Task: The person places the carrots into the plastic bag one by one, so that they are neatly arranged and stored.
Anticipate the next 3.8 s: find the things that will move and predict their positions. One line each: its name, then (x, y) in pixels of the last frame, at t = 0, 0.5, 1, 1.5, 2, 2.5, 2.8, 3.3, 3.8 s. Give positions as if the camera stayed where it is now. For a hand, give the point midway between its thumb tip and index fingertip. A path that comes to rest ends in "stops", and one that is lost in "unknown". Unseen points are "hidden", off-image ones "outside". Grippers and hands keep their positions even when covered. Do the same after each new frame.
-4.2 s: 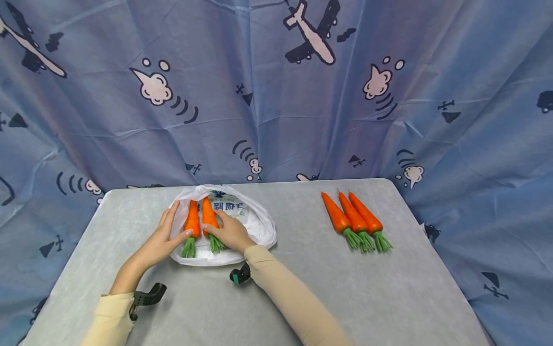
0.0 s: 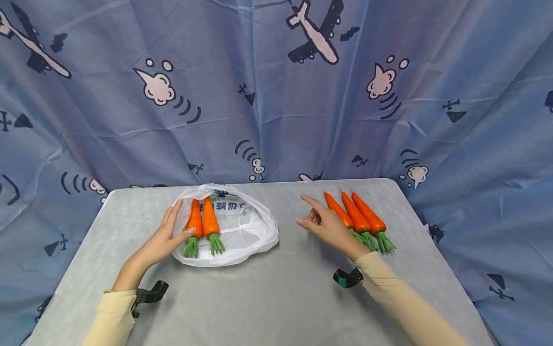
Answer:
orange carrot with green top: (341, 215) (341, 215) (337, 217) (334, 217) (332, 218) (336, 218) (335, 218) (327, 219) (326, 219)
right hand: (308, 208) (336, 204) (345, 202) (340, 204) (336, 205) (342, 206) (341, 207) (337, 212) (334, 212)

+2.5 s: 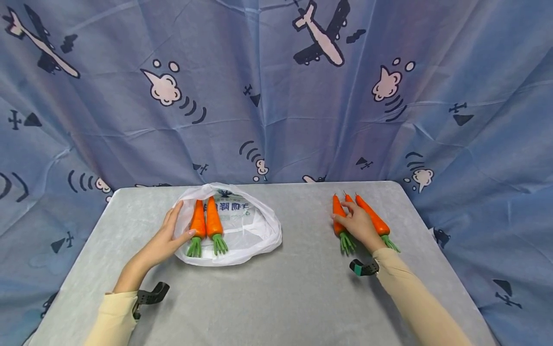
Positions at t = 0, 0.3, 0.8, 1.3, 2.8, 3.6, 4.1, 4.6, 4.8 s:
orange carrot with green top: (340, 220) (339, 220) (331, 221) (330, 221) (315, 222) (294, 226) (277, 227) (260, 226) (253, 224)
right hand: (346, 208) (345, 209) (340, 214) (337, 214) (321, 216) (301, 221) (283, 223) (264, 221) (257, 218)

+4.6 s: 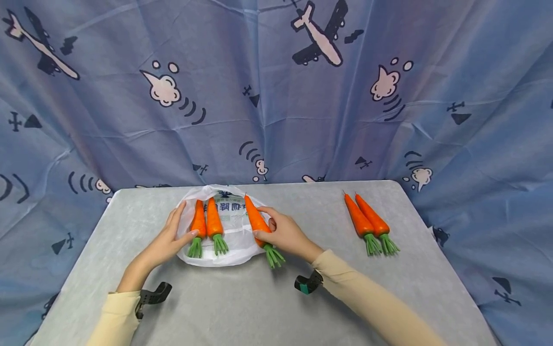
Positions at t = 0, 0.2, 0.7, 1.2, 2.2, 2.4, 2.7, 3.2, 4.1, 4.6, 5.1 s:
orange carrot with green top: (259, 225) (253, 224) (240, 217) (237, 211) (227, 219) (227, 222) (226, 220) (227, 220) (230, 222) (227, 219) (227, 219)
right hand: (264, 221) (257, 218) (245, 211) (242, 206) (233, 214) stops

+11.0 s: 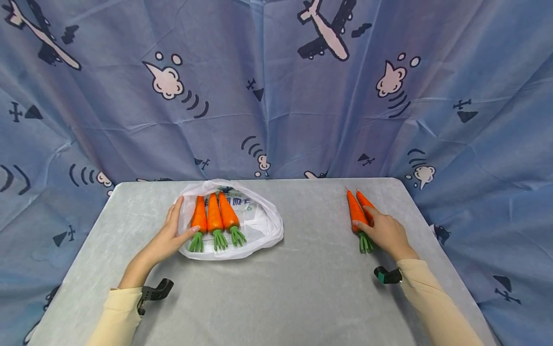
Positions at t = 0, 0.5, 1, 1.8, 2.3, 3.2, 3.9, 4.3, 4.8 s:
orange carrot with green top: (358, 216) (358, 217) (356, 216) (354, 214) (348, 213) (326, 217) (310, 220) (300, 222) (284, 224)
right hand: (368, 214) (367, 215) (365, 215) (364, 213) (356, 212) (333, 215) (317, 219) (308, 222) (292, 224)

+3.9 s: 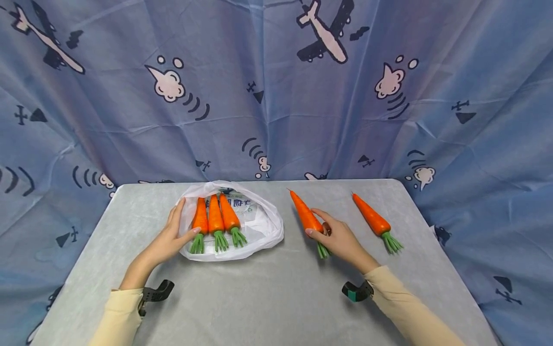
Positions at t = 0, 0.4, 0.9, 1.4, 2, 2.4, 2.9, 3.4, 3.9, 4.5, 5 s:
orange carrot with green top: (309, 220) (300, 222) (283, 224) (271, 223) (257, 220) (252, 217) (250, 214) (244, 210) stops
right hand: (317, 220) (308, 222) (292, 224) (278, 223) (266, 219) (261, 216) (257, 212) (252, 209) stops

